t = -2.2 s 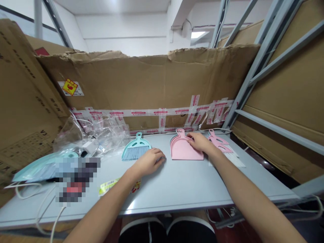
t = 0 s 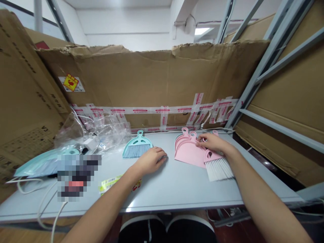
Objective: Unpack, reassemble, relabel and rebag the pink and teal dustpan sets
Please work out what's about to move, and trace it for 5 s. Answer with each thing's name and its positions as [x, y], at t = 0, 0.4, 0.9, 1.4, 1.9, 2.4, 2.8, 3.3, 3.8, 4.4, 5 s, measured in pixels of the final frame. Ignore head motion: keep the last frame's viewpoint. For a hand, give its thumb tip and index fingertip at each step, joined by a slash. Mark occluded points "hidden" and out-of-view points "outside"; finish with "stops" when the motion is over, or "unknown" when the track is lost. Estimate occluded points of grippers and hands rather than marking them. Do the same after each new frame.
pink dustpan: [192, 153] [190, 164] [170, 163] [176, 165] [173, 165] [168, 161] [168, 161] [168, 161] [167, 160] [166, 144] [165, 145]
pink brush with white bristles: [215, 162] [214, 167] [197, 168] [176, 167] [171, 164] [166, 161] [167, 160] [167, 160] [166, 160] [164, 142] [164, 143]
left hand: [165, 158]/[168, 159] [170, 154]/[172, 149] [165, 152]/[166, 152] [172, 152]/[172, 159] [172, 153]/[168, 160] [169, 149]/[171, 152] [169, 148]/[166, 156] [169, 148]/[167, 156] [168, 148]/[169, 149] [157, 141]/[154, 134] [165, 157]/[160, 150]
right hand: [194, 145]/[199, 145] [187, 148]/[192, 150] [184, 148]/[182, 146] [172, 146]/[171, 141] [174, 141]/[173, 136] [168, 150]/[169, 147] [168, 150]/[168, 147] [168, 150]/[168, 147] [168, 148]/[169, 145] [175, 140]/[175, 138] [173, 143]/[173, 138]

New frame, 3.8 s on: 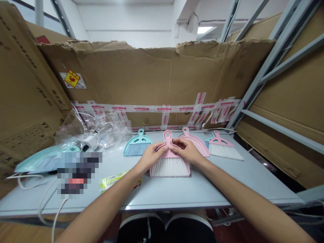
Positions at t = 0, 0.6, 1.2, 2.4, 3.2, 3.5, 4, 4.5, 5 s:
pink dustpan: [170, 159] [167, 143] [167, 144] [155, 141] stops
pink brush with white bristles: [170, 159] [167, 141] [166, 142] [161, 141] stops
pink dustpan: [195, 144] [195, 144] [195, 144] [191, 146] [192, 146] [192, 146] [196, 144] [180, 159] [173, 153]
teal dustpan and brush set: [138, 144] [138, 144] [135, 143] [130, 143] stops
left hand: [169, 147]/[170, 148] [158, 140]/[155, 133] [166, 156]/[161, 149] [163, 157]/[167, 156] [168, 160]/[172, 155] [163, 156]/[169, 157] [165, 155]/[169, 155] unknown
right hand: [169, 147]/[170, 144] [177, 139]/[176, 138] [174, 142]/[175, 137] [194, 138]/[193, 137] [193, 137]/[191, 138] [192, 137]/[191, 138] [194, 134]/[193, 136] [177, 144]/[177, 145] [212, 133]/[217, 132]

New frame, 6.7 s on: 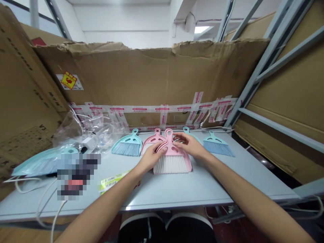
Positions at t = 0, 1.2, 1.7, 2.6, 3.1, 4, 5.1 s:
pink dustpan: [172, 157] [169, 157] [170, 157] [161, 145] [170, 145] [182, 139] [180, 131]
pink brush with white bristles: [172, 156] [170, 156] [170, 157] [160, 143] [171, 143] [183, 139] [179, 130]
teal dustpan: [191, 136] [191, 136] [191, 136] [189, 142] [204, 131] [200, 132] [177, 146]
teal brush with blue bristles: [216, 142] [216, 142] [216, 142] [216, 142] [216, 142] [216, 142] [222, 147]
left hand: [168, 148]/[168, 143] [167, 146]/[169, 144] [167, 146]/[168, 144] [153, 143]/[153, 135] [162, 142]/[162, 135] [180, 126]/[180, 131] [167, 142]/[170, 136]
right hand: [173, 143]/[172, 136] [169, 145]/[171, 147] [169, 145]/[171, 147] [194, 136]/[192, 136] [203, 124]/[202, 125] [199, 125]/[198, 125] [212, 138]/[213, 138]

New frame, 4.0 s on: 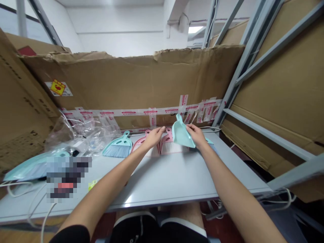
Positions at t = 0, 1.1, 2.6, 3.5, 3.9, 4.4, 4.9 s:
teal dustpan: [182, 134] [159, 148] [154, 144] [162, 161] [158, 156] stops
teal brush with blue bristles: [211, 143] [210, 147] [207, 154] [165, 160] [161, 154] stops
left hand: [167, 129]/[168, 133] [154, 144]/[157, 138] [149, 139]/[152, 135] [163, 152]/[164, 154] [160, 148]/[162, 146] stops
right hand: [185, 127]/[185, 127] [201, 138]/[202, 138] [192, 141]/[198, 141] [164, 140]/[164, 135] [161, 145]/[162, 142] [159, 146]/[161, 144] [159, 146]/[162, 144]

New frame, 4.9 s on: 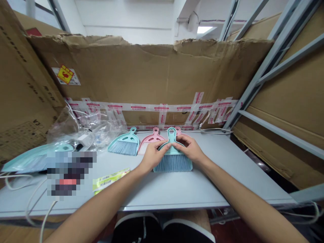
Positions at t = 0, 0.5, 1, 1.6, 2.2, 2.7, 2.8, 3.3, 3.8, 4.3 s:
teal dustpan: [173, 155] [179, 150] [207, 144] [212, 142] stops
teal brush with blue bristles: [173, 154] [179, 149] [205, 141] [211, 140] stops
yellow-green barcode label: [109, 180] [109, 180] [109, 180] [109, 180] [109, 180] [109, 180] [109, 180] [117, 169] [127, 153] [150, 141]
left hand: [172, 144]/[173, 142] [170, 142]/[169, 138] [168, 141]/[167, 137] [168, 141]/[168, 138] [150, 125]/[151, 122] [139, 138]/[141, 138] [141, 141]/[142, 140] [137, 139]/[138, 139] [136, 132]/[139, 137] [147, 141]/[145, 141]
right hand: [172, 145]/[174, 143] [178, 138]/[178, 136] [201, 134]/[202, 134] [212, 134]/[215, 132] [212, 128]/[213, 128] [144, 193]/[131, 179] [134, 192]/[121, 183] [129, 175]/[126, 174] [144, 149]/[143, 148] [161, 138]/[164, 137]

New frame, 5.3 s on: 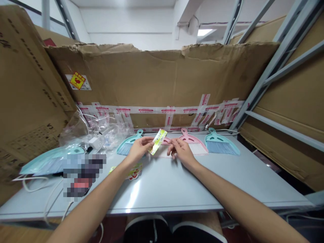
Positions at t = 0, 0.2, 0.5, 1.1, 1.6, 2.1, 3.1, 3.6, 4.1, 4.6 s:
yellow-green barcode label: [158, 142] [160, 142] [161, 145] [162, 158] [161, 158] [162, 158] [161, 154] [162, 151] stops
left hand: [157, 143]/[156, 140] [157, 142]/[156, 140] [157, 143]/[156, 139] [154, 155]/[163, 139] [153, 154]/[161, 136] [156, 156]/[163, 136] [154, 153]/[162, 137] [153, 149]/[160, 147] [153, 149]/[158, 149] [156, 151]/[159, 152]
right hand: [171, 139]/[168, 144] [175, 139]/[173, 131] [172, 146]/[165, 146] [173, 159]/[166, 162] [171, 161]/[166, 163] [170, 160]/[165, 162] [170, 156]/[166, 158] [171, 152]/[167, 153] [170, 155]/[170, 155] [170, 157]/[168, 159]

